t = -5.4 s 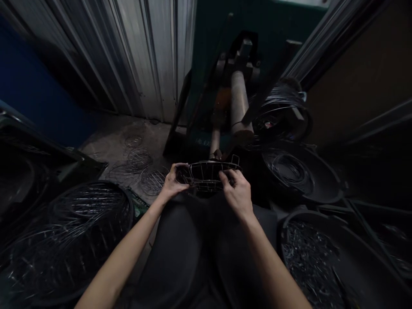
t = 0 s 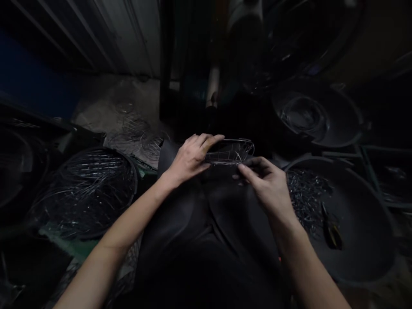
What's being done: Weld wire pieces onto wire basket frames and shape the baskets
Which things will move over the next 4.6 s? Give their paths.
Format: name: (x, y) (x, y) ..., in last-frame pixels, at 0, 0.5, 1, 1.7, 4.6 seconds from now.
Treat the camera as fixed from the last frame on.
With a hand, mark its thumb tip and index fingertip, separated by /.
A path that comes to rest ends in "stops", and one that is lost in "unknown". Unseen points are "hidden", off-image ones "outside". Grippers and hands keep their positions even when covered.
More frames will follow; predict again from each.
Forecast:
round wire basket frame: (224, 152) (212, 133) (211, 129) (214, 120) (237, 157)
small bent wire piece: (239, 160) (219, 131) (215, 124) (218, 115) hidden
left hand: (212, 160)/(222, 138) (199, 145)/(207, 123) (198, 138)/(206, 117) (200, 133)/(207, 109) (212, 161)/(217, 137)
right hand: (239, 164)/(243, 167) (214, 135)/(216, 140) (214, 125)/(214, 129) (217, 122)/(217, 124) (320, 205)/(319, 200)

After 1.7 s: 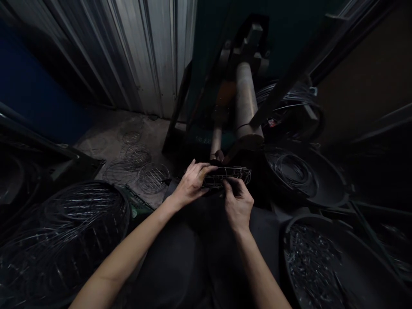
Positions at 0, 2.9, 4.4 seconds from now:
round wire basket frame: (222, 178) (244, 217) (224, 181)
left hand: (208, 186)/(216, 168) (218, 219)/(225, 195) (206, 187)/(213, 168)
right hand: (226, 181)/(224, 181) (337, 287)/(334, 278) (227, 185)/(225, 184)

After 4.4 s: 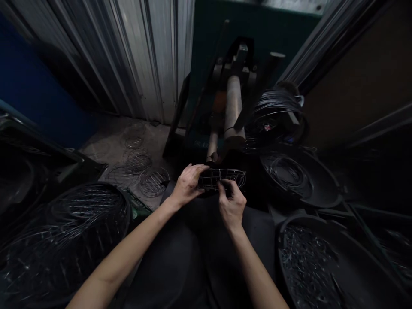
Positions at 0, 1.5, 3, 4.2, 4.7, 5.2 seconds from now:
round wire basket frame: (218, 179) (222, 214) (217, 206) (217, 177) (217, 173) (218, 173)
small bent wire piece: hidden hidden (229, 200) (220, 174) (219, 170) hidden
left hand: (202, 186)/(208, 168) (214, 216)/(221, 193) (206, 208)/(218, 193) (206, 184)/(212, 168) (204, 177)/(211, 162) (204, 179)/(210, 163)
right hand: (220, 183)/(219, 183) (294, 278)/(299, 275) (227, 205)/(228, 208) (219, 179)/(220, 183) (218, 172)/(219, 175) (240, 190)/(241, 186)

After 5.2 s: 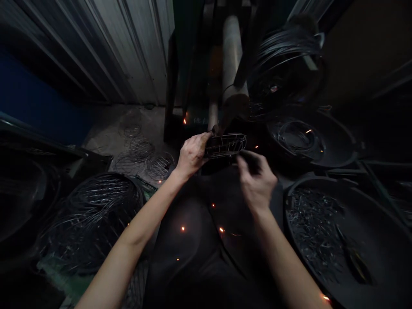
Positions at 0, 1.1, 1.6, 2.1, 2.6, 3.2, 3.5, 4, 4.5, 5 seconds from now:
round wire basket frame: (220, 147) (221, 186) (224, 188) (227, 179) (218, 162) (215, 151) (215, 148) (216, 144) (219, 175) (219, 191)
small bent wire piece: hidden hidden hidden (242, 183) (224, 160) (221, 149) (221, 144) (221, 144) hidden hidden
left hand: (205, 156)/(210, 137) (204, 196)/(210, 174) (209, 193)/(219, 174) (216, 187)/(224, 168) (206, 173)/(210, 153) (204, 160)/(208, 143) (206, 156)/(208, 139) (206, 152)/(207, 136) (214, 182)/(221, 160) (204, 201)/(197, 176)
right hand: (244, 161)/(245, 156) (323, 237)/(322, 228) (281, 230)/(282, 232) (243, 186)/(242, 189) (226, 167)/(225, 167) (221, 154)/(221, 155) (221, 150)/(221, 151) (220, 148)/(219, 149) (309, 218)/(312, 220) (305, 246)/(308, 256)

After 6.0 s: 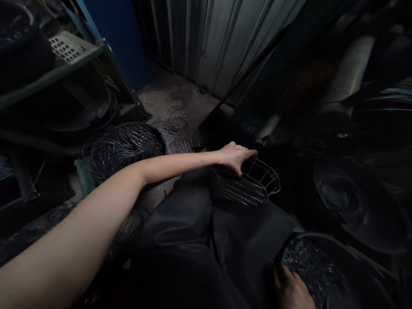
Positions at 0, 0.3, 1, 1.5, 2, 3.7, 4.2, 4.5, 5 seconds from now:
round wire basket frame: (246, 180) (251, 180) (254, 170) (258, 163) (261, 154) hidden hidden hidden (243, 191)
small bent wire piece: hidden (280, 241) (263, 172) (265, 162) (269, 153) hidden hidden hidden hidden
left hand: (238, 175)/(253, 157) (236, 176)/(253, 162) (238, 170)/(259, 158) (241, 165)/(258, 150) (245, 158)/(261, 141) unknown
right hand: (276, 269)/(272, 268) (283, 240)/(279, 239) (265, 174)/(260, 178) (265, 164)/(261, 167) (269, 154)/(265, 156) (354, 294)/(345, 297) (320, 285)/(321, 288) (307, 254)/(307, 250) (263, 219)/(262, 222)

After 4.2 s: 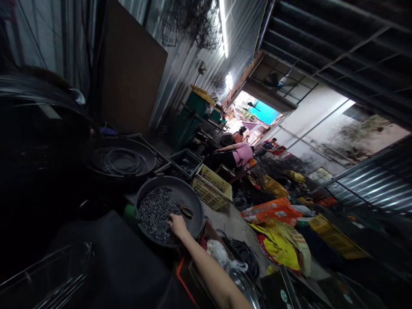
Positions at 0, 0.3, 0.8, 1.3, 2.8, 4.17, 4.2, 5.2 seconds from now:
right hand: (166, 218)/(168, 217) (142, 228)/(139, 227) outside outside outside outside outside unknown

